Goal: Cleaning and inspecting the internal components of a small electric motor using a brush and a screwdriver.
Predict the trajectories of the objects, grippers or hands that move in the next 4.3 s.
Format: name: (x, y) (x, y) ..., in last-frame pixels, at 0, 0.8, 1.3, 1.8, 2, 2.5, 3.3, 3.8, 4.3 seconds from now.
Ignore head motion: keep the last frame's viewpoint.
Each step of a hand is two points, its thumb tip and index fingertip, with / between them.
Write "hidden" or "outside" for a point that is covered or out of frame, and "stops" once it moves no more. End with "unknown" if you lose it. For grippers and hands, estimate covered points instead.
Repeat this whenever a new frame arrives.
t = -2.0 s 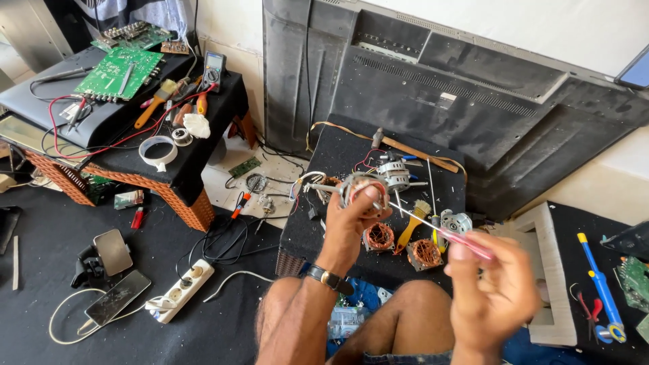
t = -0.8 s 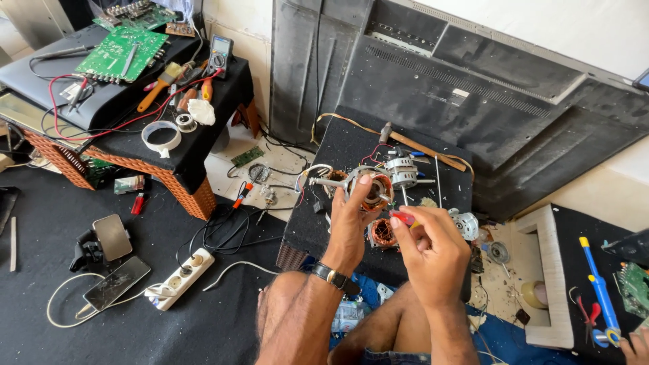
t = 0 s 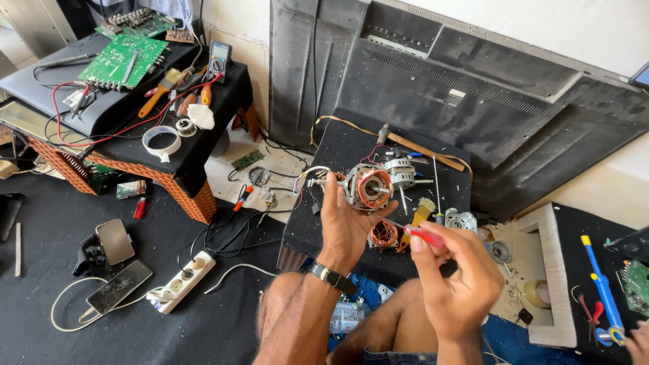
red-handled screwdriver: (416, 233) (389, 231) (388, 231) (388, 231) (387, 230) (374, 230) (362, 222) (369, 236) (469, 242)
right hand: (412, 239)/(421, 226) (384, 240)/(392, 225) (385, 242)/(393, 226) (385, 241)/(393, 224) (386, 239)/(392, 223) (370, 241)/(375, 223) (356, 227)/(364, 220) (362, 233)/(375, 259) (470, 256)/(489, 248)

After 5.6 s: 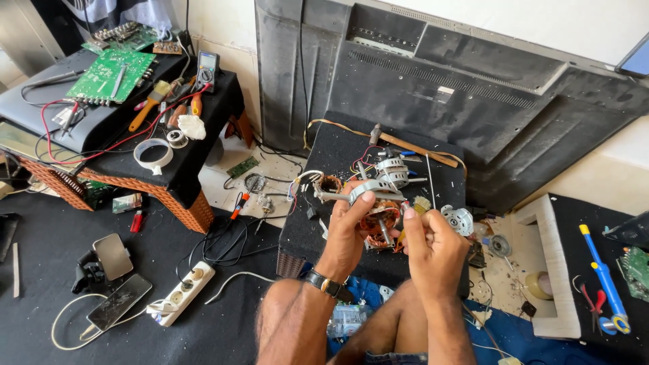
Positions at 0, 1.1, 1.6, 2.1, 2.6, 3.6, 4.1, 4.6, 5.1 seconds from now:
open electric motor with copper windings and shaft: (376, 211) (369, 204) (379, 207) (360, 197) (361, 197) (378, 204) (372, 199) (358, 191) (357, 192)
red-handled screwdriver: (406, 208) (384, 234) (381, 210) (390, 254) (382, 250) (371, 239) (364, 230) (412, 250) (411, 246)
left hand: (369, 196)/(373, 188) (343, 188)/(364, 181) (362, 192)/(380, 192) (326, 181)/(357, 173) (325, 182)/(358, 173) (352, 187)/(371, 167) (340, 184)/(364, 167) (334, 181)/(353, 166) (342, 186)/(353, 176)
right hand: (407, 214)/(411, 238) (385, 247)/(400, 276) (379, 222)/(386, 246) (387, 266)/(403, 283) (377, 257)/(394, 275) (362, 240)/(378, 265) (366, 240)/(370, 268) (410, 261)/(420, 291) (409, 253)/(420, 278)

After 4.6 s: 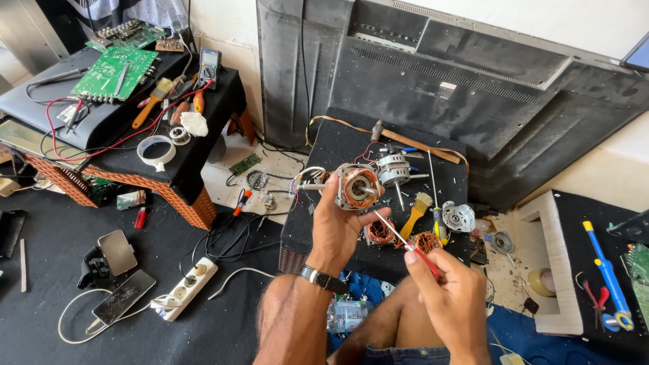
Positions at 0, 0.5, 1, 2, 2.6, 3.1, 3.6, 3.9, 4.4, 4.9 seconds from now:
open electric motor with copper windings and shaft: (357, 189) (356, 190) (356, 192) (365, 196) (381, 202) (380, 200) (361, 199) stops
red-handled screwdriver: (412, 248) (411, 244) (406, 244) (392, 241) (392, 241) (388, 230) (396, 223) (405, 229) stops
left hand: (332, 179)/(353, 164) (341, 184)/(352, 174) (352, 188)/(353, 177) (371, 199)/(360, 181) (399, 221)/(385, 189) (394, 210)/(378, 190) (359, 190)/(354, 187) (356, 192)/(354, 188) (348, 181)/(346, 186) (348, 183)/(351, 187)
right hand: (409, 259)/(420, 289) (409, 251)/(419, 276) (405, 253)/(419, 276) (388, 242)/(408, 264) (386, 240)/(397, 243) (400, 240)/(398, 260) (398, 254)/(415, 219) (386, 236)/(383, 224) (404, 227)/(404, 222) (391, 241)/(398, 219)

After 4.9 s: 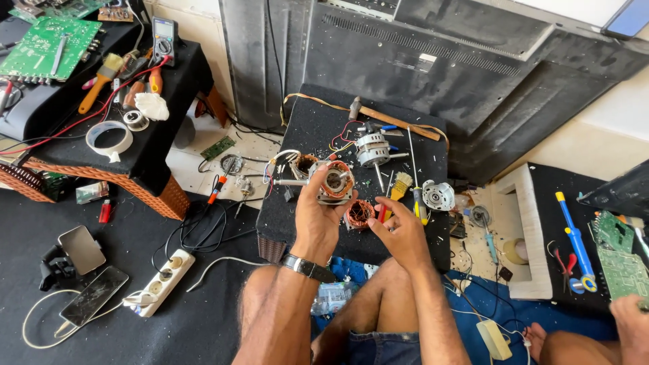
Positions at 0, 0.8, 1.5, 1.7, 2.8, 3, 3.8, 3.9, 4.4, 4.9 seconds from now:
open electric motor with copper windings and shaft: (332, 182) (314, 180) (321, 180) (319, 181) (318, 182) (318, 182) (323, 182) stops
red-handled screwdriver: (383, 208) (365, 207) stops
round silver motor end cover: (438, 196) (438, 196) (438, 196) (438, 196) (438, 196) (438, 196) (438, 196) (438, 196) (442, 201) (405, 198)
left hand: (322, 166)/(326, 169) (288, 165)/(305, 163) (291, 165)/(310, 163) (290, 165)/(308, 164) (287, 165)/(310, 165) (288, 165)/(310, 165) (292, 165)/(315, 163) (293, 165)/(317, 163) (295, 166)/(316, 164) (299, 166)/(318, 167)
right hand: (370, 224)/(377, 201) (368, 227)/(365, 210) (368, 224)/(368, 205) (369, 223)/(370, 204) (375, 220)/(375, 204) (375, 219)/(375, 203) (453, 206)/(463, 199) (457, 202)/(469, 200) (460, 206)/(465, 200) (416, 191)/(422, 173)

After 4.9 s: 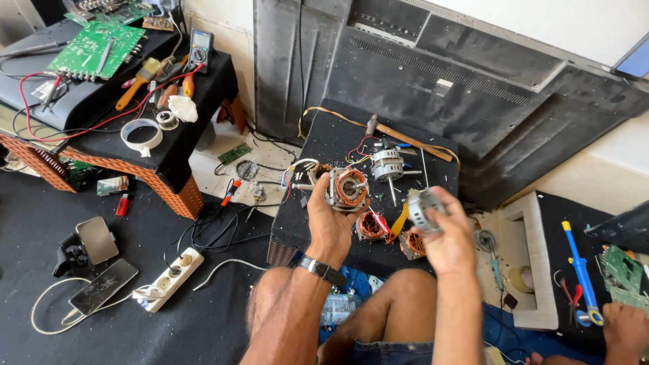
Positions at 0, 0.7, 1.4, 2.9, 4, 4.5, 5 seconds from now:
round silver motor end cover: (426, 210) (407, 232) (405, 233) (391, 195) (368, 194) (363, 195) (362, 198)
left hand: (324, 173)/(339, 175) (325, 178)/(343, 173) (325, 179)/(343, 175) (331, 173)/(346, 178) (333, 173)/(347, 178) (333, 169)/(348, 176) (339, 168)/(349, 173)
right hand: (432, 206)/(439, 189) (435, 222)/(406, 205) (434, 224)/(398, 207) (380, 211)/(420, 171) (351, 212)/(383, 166) (348, 219)/(367, 173) (345, 218)/(364, 178)

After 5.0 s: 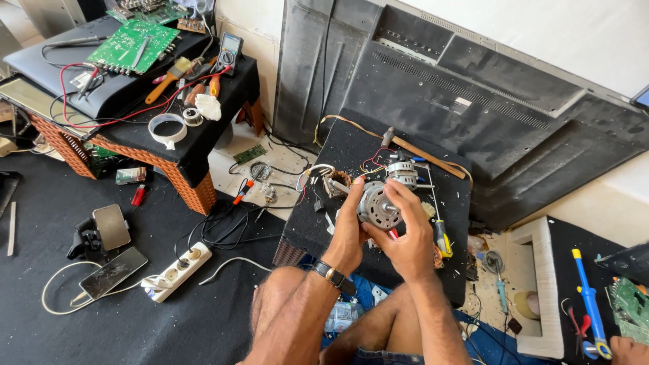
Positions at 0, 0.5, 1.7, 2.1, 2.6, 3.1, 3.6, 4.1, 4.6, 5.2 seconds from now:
open electric motor with copper windings and shaft: (368, 202) (371, 205) (383, 204) (379, 201) (371, 197) (376, 198) (376, 198) (376, 201) (373, 201) (366, 199)
round silver motor end cover: (383, 207) (388, 209) (387, 201) (376, 196) (365, 192) (374, 193) (374, 193) (376, 195) (374, 195) (368, 193)
small metal screw: hidden hidden hidden hidden hidden hidden (423, 197) (401, 217) (391, 216) (382, 211)
left hand: (361, 177)/(367, 183) (357, 181)/(367, 185) (385, 188)/(388, 185) (370, 181)/(386, 186) (356, 176)/(375, 184) (367, 178)/(382, 187) (368, 180)/(377, 189) (374, 181)/(374, 194) (374, 180)/(368, 194) (368, 177)/(363, 192)
right hand: (362, 226)/(384, 189) (366, 229)/(389, 191) (436, 227)/(434, 221) (457, 233)/(454, 229) (469, 233)/(468, 228) (425, 207)/(424, 201) (426, 204)/(426, 204) (408, 221)/(406, 214) (396, 217)/(394, 214) (388, 221)/(383, 212)

